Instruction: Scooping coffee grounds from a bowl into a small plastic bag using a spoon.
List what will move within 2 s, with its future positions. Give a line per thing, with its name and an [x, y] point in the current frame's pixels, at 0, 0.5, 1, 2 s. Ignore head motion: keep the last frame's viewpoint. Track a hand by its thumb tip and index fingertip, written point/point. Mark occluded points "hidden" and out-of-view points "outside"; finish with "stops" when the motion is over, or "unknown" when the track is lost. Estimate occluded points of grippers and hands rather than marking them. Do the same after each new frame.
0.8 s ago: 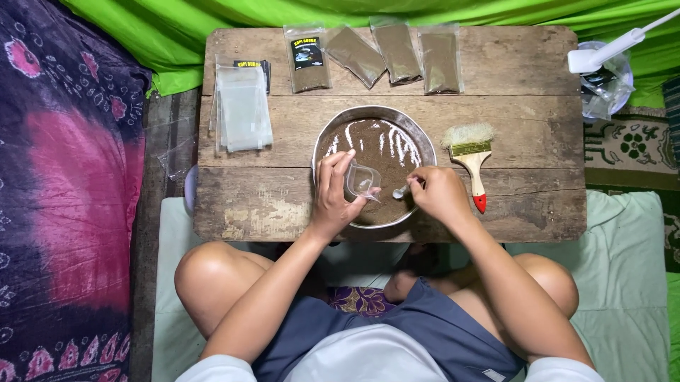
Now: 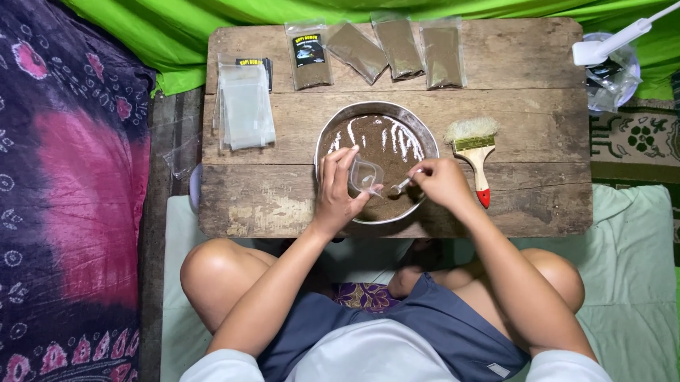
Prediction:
small clear plastic bag: [365, 177] [378, 177] stops
small white spoon: [404, 184] [425, 165] [390, 178] [395, 179]
left hand: [383, 185]/[359, 148] [384, 187]/[373, 149] stops
right hand: [415, 176]/[411, 176] [449, 152]/[441, 151] [400, 181]/[394, 178] [414, 175]/[408, 176]

